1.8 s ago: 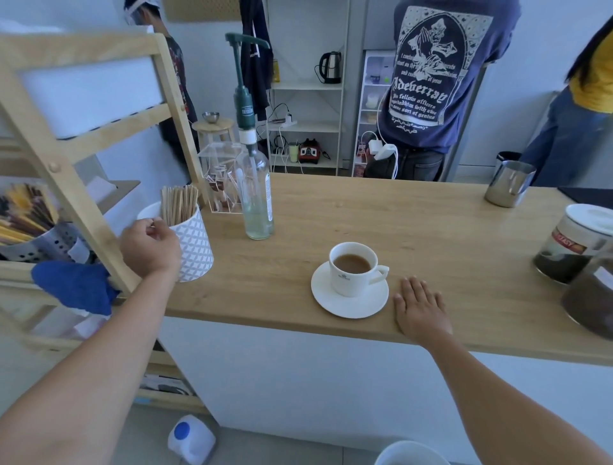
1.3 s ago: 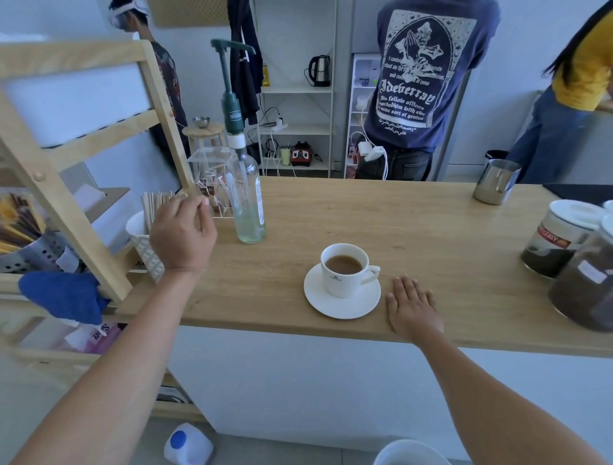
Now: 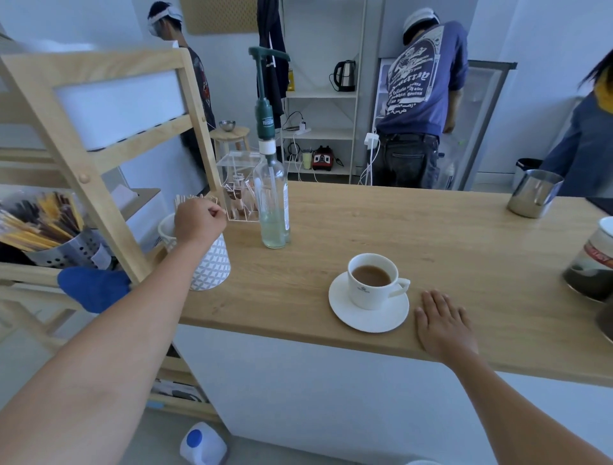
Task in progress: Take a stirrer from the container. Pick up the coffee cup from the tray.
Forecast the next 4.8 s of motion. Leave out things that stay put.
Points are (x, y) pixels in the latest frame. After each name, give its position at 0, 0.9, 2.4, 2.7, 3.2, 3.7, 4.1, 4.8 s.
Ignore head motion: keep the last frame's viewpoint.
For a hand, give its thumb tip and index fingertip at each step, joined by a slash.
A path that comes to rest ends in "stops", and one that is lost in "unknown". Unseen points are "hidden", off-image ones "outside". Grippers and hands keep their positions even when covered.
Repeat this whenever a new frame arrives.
white coffee cup: (372, 282) (372, 282) (372, 282) (370, 282) (368, 278) (323, 245) (307, 244) (307, 247)
white saucer: (369, 303) (369, 303) (369, 303) (368, 304) (365, 301) (321, 265) (307, 264) (307, 265)
wooden stirrer: hidden hidden (347, 302) (346, 302) (342, 300) (303, 265) (292, 264) (291, 264)
left hand: (216, 215)/(224, 221) (292, 192)/(290, 199) (339, 279)/(325, 283) (350, 255)/(336, 281) (353, 266)/(339, 286) (308, 233)/(298, 252) (294, 232)/(284, 249) (268, 204)/(278, 229)
right hand: (421, 306)/(427, 289) (422, 306)/(428, 289) (428, 290)/(420, 301) (398, 270)/(406, 297) (387, 274)/(393, 294) (342, 242)/(349, 259) (324, 242)/(332, 260) (331, 232)/(330, 245)

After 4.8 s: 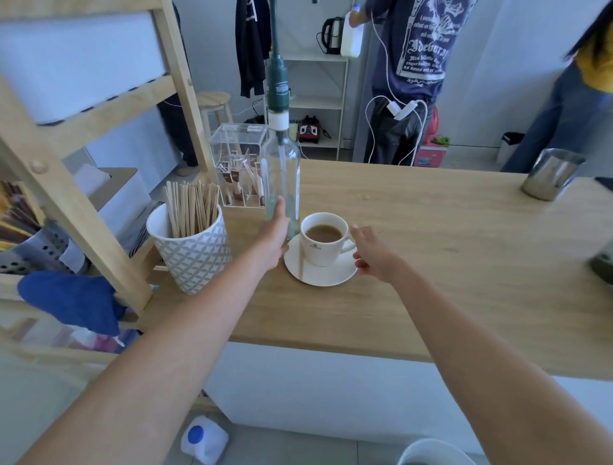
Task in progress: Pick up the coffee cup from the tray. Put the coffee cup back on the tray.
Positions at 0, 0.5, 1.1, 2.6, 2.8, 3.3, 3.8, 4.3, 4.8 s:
white coffee cup: (324, 240) (322, 235) (323, 137) (324, 40) (323, 39) (322, 56) (322, 57) (319, 66) (323, 122)
left hand: (280, 192)/(289, 218) (286, 197)/(318, 222) (275, 58)/(309, 119) outside outside outside/(303, 16) outside outside (278, 84)/(301, 117)
right hand: (353, 224)/(350, 237) (352, 227)/(343, 240) (362, 116)/(346, 139) (365, 21)/(350, 43) (365, 23)/(351, 43) (358, 44)/(351, 60) (360, 47)/(354, 64) (359, 60)/(354, 76) (356, 117)/(358, 132)

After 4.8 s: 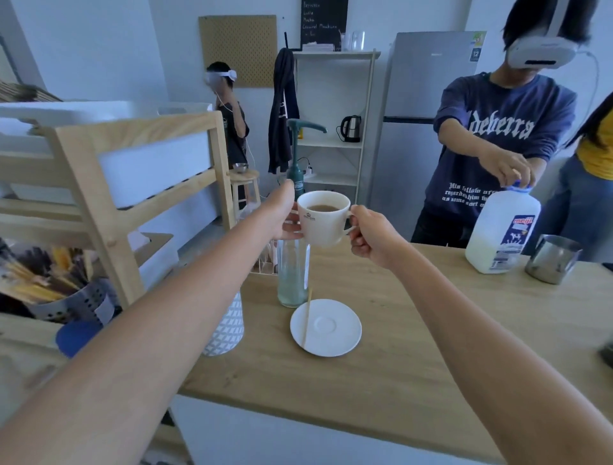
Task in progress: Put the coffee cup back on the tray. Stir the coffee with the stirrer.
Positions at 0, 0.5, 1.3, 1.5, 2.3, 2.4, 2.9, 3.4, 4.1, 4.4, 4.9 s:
white coffee cup: (324, 218) (328, 292) (328, 313) stops
wooden stirrer: (306, 318) (306, 318) (306, 318) (306, 318) (316, 300) (318, 297) (325, 282) (343, 293) (331, 292) (322, 290) (332, 292)
left hand: (293, 185)/(309, 210) (302, 260)/(314, 279) (299, 288)/(303, 305) (288, 317)/(282, 307) (284, 331)/(279, 313) stops
right hand: (353, 211)/(353, 224) (354, 292)/(358, 300) (362, 300)/(358, 314) (342, 321)/(345, 312) (316, 339)/(308, 336) (323, 349)/(318, 347) (339, 276)/(332, 279) (350, 265)/(345, 266) (338, 263)/(335, 268) (332, 259)/(329, 264) (336, 260)/(334, 266)

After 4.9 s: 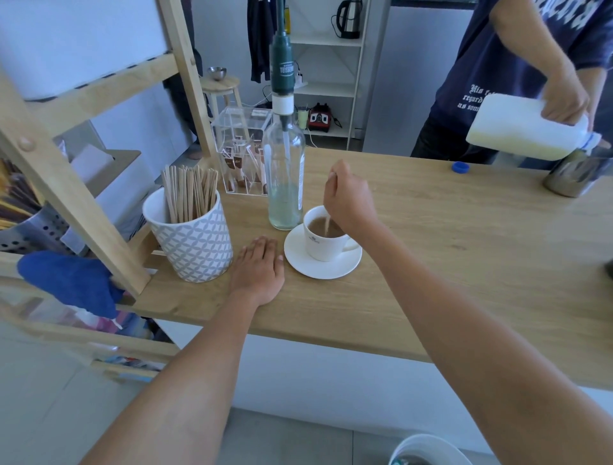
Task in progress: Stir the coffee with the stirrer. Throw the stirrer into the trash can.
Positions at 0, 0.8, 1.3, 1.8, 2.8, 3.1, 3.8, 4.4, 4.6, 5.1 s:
wooden stirrer: (329, 211) (330, 211) (344, 207) (360, 216) (440, 272) (598, 369) outside hidden hidden hidden
left hand: (278, 254)/(272, 236) (278, 254)/(272, 236) (278, 254)/(272, 236) (277, 253)/(270, 236) (319, 268)/(314, 264) (428, 318)/(426, 300) (477, 374)/(466, 331) (479, 375)/(466, 330) (472, 375)/(457, 329) (347, 305)/(329, 273)
right hand: (336, 171)/(333, 179) (337, 171)/(335, 182) (356, 168)/(349, 179) (402, 214)/(398, 211) (502, 304)/(496, 295) outside outside outside outside/(601, 438) (441, 329)/(462, 295)

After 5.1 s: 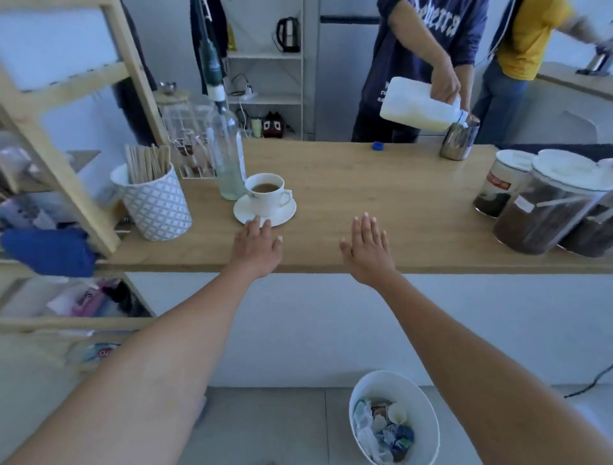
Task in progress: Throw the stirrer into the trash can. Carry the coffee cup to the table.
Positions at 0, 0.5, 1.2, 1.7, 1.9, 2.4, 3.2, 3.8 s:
white coffee cup: (265, 194) (265, 194) (264, 193) (273, 190) (289, 190) (394, 203) outside hidden
white saucer: (265, 210) (265, 210) (261, 209) (273, 207) (288, 207) (388, 221) outside hidden
left hand: (278, 234)/(266, 217) (232, 190)/(209, 197) (254, 177)/(244, 199) (263, 177)/(253, 198) (280, 175)/(269, 199) (390, 185)/(373, 210) outside unknown
right hand: (344, 239)/(359, 217) (294, 181)/(316, 184) (279, 192)/(289, 208) (288, 187)/(295, 205) (304, 187)/(310, 206) (414, 203)/(415, 219) outside unknown

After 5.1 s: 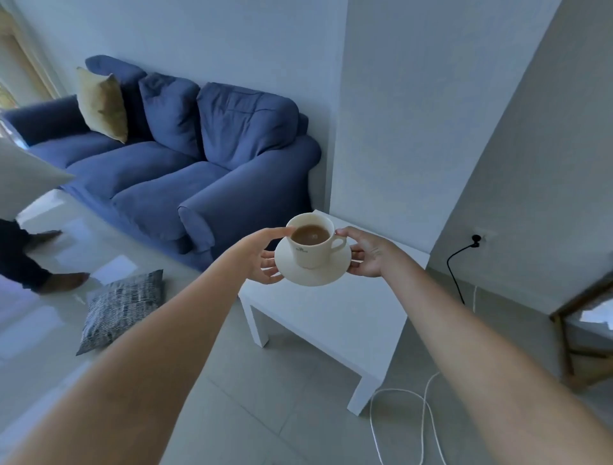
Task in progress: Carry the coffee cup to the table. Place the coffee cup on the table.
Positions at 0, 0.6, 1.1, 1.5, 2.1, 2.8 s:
white coffee cup: (310, 241) (322, 197) (342, 212) (354, 233) (351, 254) (351, 259)
white saucer: (312, 259) (321, 210) (340, 222) (352, 238) (350, 257) (352, 262)
left hand: (300, 232)/(284, 254) (313, 186)/(302, 205) (334, 203)/(327, 214) (345, 228)/(341, 234) (343, 247)/(340, 254) (344, 255)/(341, 258)
right hand: (332, 235)/(336, 245) (339, 196)/(343, 201) (357, 214)/(358, 218) (366, 238)/(367, 238) (361, 261)/(363, 260) (362, 266)/(363, 265)

